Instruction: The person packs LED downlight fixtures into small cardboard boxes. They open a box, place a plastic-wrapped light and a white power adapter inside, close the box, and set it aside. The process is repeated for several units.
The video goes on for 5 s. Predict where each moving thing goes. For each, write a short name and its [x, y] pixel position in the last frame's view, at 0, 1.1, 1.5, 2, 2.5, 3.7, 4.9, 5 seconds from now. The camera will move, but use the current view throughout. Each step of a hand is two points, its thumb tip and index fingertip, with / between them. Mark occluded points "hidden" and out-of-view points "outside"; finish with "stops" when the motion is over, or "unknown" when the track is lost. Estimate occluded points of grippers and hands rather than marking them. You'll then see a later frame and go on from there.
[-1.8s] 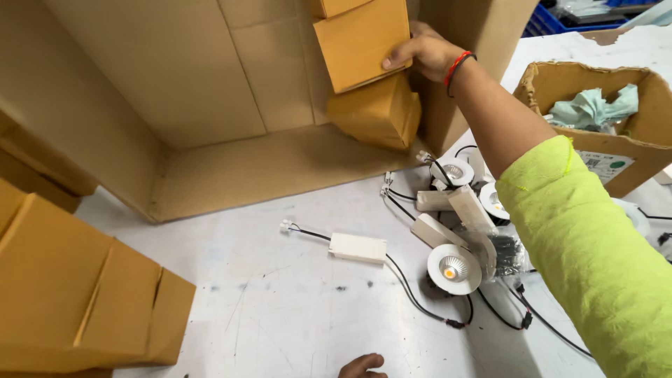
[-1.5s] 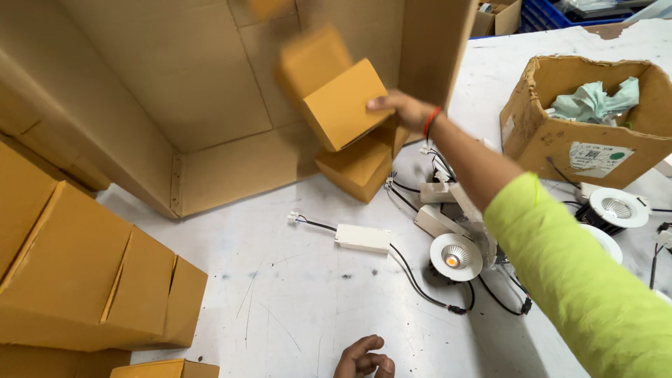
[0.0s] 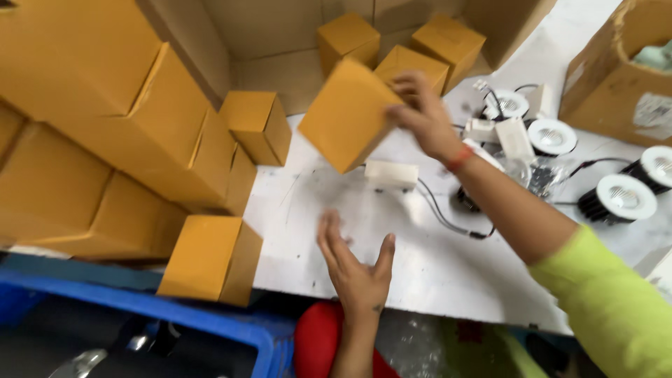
small brown cardboard box: [350, 113] [417, 248] [369, 248] [369, 248] [369, 248] [392, 265] [391, 259] [399, 256]
left hand: [394, 234]/[345, 211] [430, 290]/[398, 230] [107, 47]/outside [45, 28]/outside [131, 117]/[116, 26] [398, 265]/[393, 223] [362, 275]/[346, 238] [362, 277]/[338, 243]
right hand: [384, 119]/[390, 89] [402, 317]/[471, 241] [405, 302]/[463, 243] [409, 293]/[439, 246] [411, 300]/[439, 254] [418, 311]/[418, 221] [434, 281]/[445, 222] [468, 244]/[452, 231]

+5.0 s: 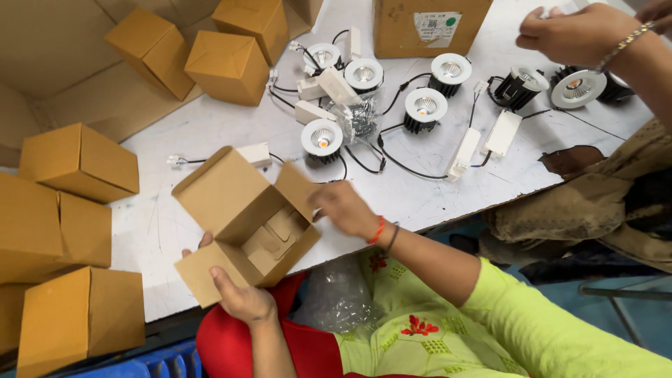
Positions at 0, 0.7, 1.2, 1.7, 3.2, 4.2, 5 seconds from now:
small brown cardboard box: [262, 231] [260, 225] [266, 226] [253, 238] [254, 212] [259, 251] [261, 241]
plastic-wrapped LED downlight: [359, 120] [354, 133] [480, 55] [260, 208] [269, 218] [266, 259] [259, 251]
white power adapter: [313, 112] [313, 112] [400, 210] [334, 273] [288, 270] [239, 226] [244, 230]
left hand: [215, 266]/[192, 245] [236, 257]/[198, 245] [241, 256]/[234, 241] [246, 261]/[234, 241] [261, 260]/[258, 212] [246, 254]/[255, 249] [227, 259]/[214, 229]
right hand: [305, 197]/[300, 191] [363, 162]/[366, 113] [449, 110]/[426, 64] [267, 236]/[267, 170] [317, 292]/[279, 265] [260, 234]/[242, 213] [278, 228]/[266, 226]

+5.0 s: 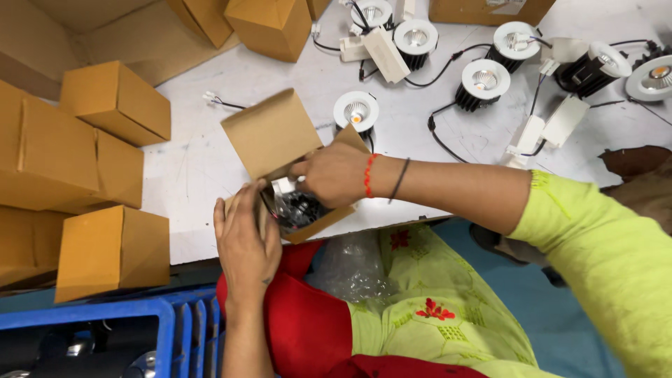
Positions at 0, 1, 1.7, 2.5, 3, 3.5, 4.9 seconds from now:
small brown cardboard box: [299, 200] [311, 196] [322, 194] [331, 195] [326, 194] [121, 184] [63, 248]
plastic-wrapped LED downlight: [297, 209] [307, 203] [306, 224] hidden hidden hidden hidden
white power adapter: [286, 186] [307, 187] [307, 187] hidden hidden hidden hidden
left hand: [267, 213]/[257, 181] [318, 218]/[310, 217] [291, 184]/[258, 157] [278, 200]/[298, 180] [325, 222]/[304, 181] [180, 240]/[82, 243] [331, 169]/[314, 152]
right hand: [318, 189]/[306, 186] [336, 216]/[328, 212] [331, 224]/[323, 223] [364, 186]/[338, 176] [354, 231]/[332, 216] [353, 179]/[357, 135] [321, 126]/[321, 119]

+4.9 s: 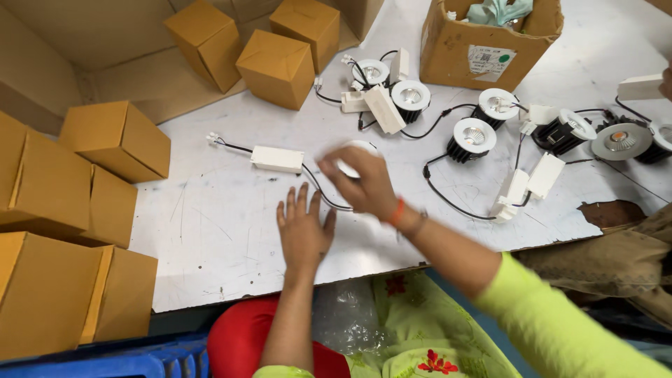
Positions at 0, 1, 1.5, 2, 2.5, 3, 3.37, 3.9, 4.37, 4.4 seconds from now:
small brown cardboard box: [276, 68] [276, 68] [241, 132] [322, 224] [312, 232] [310, 214] [319, 219] [299, 217] [303, 205] [303, 205]
clear plastic bag: hidden hidden hidden hidden hidden hidden hidden [361, 311] [349, 305] [347, 304]
left hand: [333, 211]/[317, 194] [287, 191]/[263, 181] [225, 201]/[193, 192] [313, 266]/[315, 212] [284, 201]/[272, 186] [309, 239]/[283, 191] [294, 206]/[284, 193] [235, 247]/[239, 228] [227, 268]/[223, 247] [228, 267]/[222, 247]
right hand: [330, 170]/[330, 164] [279, 130]/[273, 101] [280, 164]/[268, 93] [346, 262]/[325, 191] [345, 262]/[326, 190] [340, 251]/[332, 182] [324, 226]/[325, 178] [365, 197]/[357, 201] [374, 339]/[359, 307] [373, 341]/[355, 298]

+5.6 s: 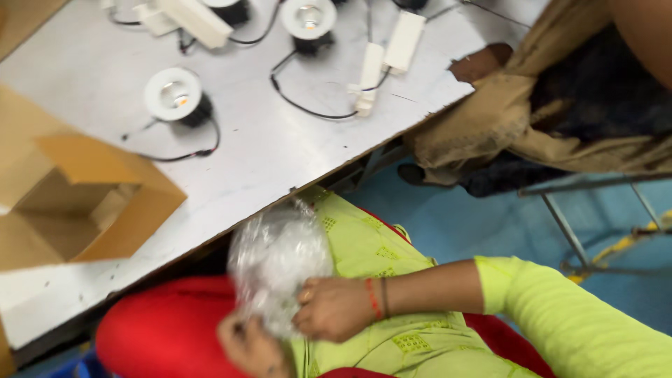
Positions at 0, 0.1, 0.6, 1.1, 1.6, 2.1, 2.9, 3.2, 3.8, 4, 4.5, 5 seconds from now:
white and black LED downlight: [176, 97] [176, 97] [176, 97] [176, 97] [176, 97] [176, 97] [176, 97] [176, 97] [176, 97] [172, 118] outside [225, 199]
white power adapter: hidden hidden hidden hidden hidden hidden hidden hidden hidden hidden [176, 72] [73, 155]
clear plastic bag: [278, 265] [268, 278] [270, 270] [255, 265] [226, 273] [248, 206] [238, 240] [221, 241] [204, 271] [199, 276] [204, 271] [218, 270]
left hand: [262, 301]/[256, 301] [260, 308]/[253, 307] [240, 303]/[231, 300] [231, 300]/[224, 292] [201, 313]/[136, 285] [199, 208]/[217, 222] [161, 249]/[159, 236] [146, 262]/[143, 248] [205, 243]/[191, 224] [209, 248]/[200, 225] [176, 229]/[173, 204] [193, 212]/[197, 187]
right hand: [320, 340]/[320, 329] [311, 356]/[307, 349] [320, 314]/[312, 304] [258, 297]/[244, 287] [233, 259]/[213, 258] [262, 167]/[248, 160] [242, 165]/[236, 155] [240, 234]/[230, 189] [219, 160]/[216, 111] [176, 150]/[179, 83] outside [246, 204]/[217, 178]

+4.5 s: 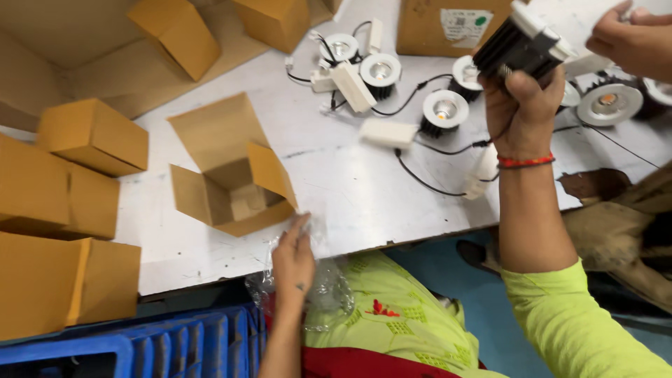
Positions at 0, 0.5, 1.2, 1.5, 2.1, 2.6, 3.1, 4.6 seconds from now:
small brown cardboard box: [242, 191] [242, 191] [242, 191] [242, 191] [242, 191] [242, 191] [237, 177] [253, 180]
white and black LED downlight: [522, 47] [352, 221] [319, 216] [310, 193] [320, 225] [346, 202] [340, 220] [275, 171]
white power adapter: [388, 132] [327, 177] stops
clear plastic bag: [310, 273] [323, 275] [284, 214] [309, 190] [324, 226] [346, 216] [344, 229] [272, 177]
left hand: [304, 232]/[306, 212] [319, 223]/[325, 203] [349, 228]/[345, 198] [357, 244]/[362, 213] [345, 235]/[325, 205] [356, 248]/[326, 209] [297, 160]/[261, 154] [328, 193]/[315, 193]
right hand: [509, 85]/[514, 47] [368, 231]/[346, 201] [336, 243]/[329, 208] [343, 216]/[332, 213] [336, 240]/[333, 208] [335, 230]/[341, 186] [357, 258]/[321, 219] [288, 192]/[275, 145]

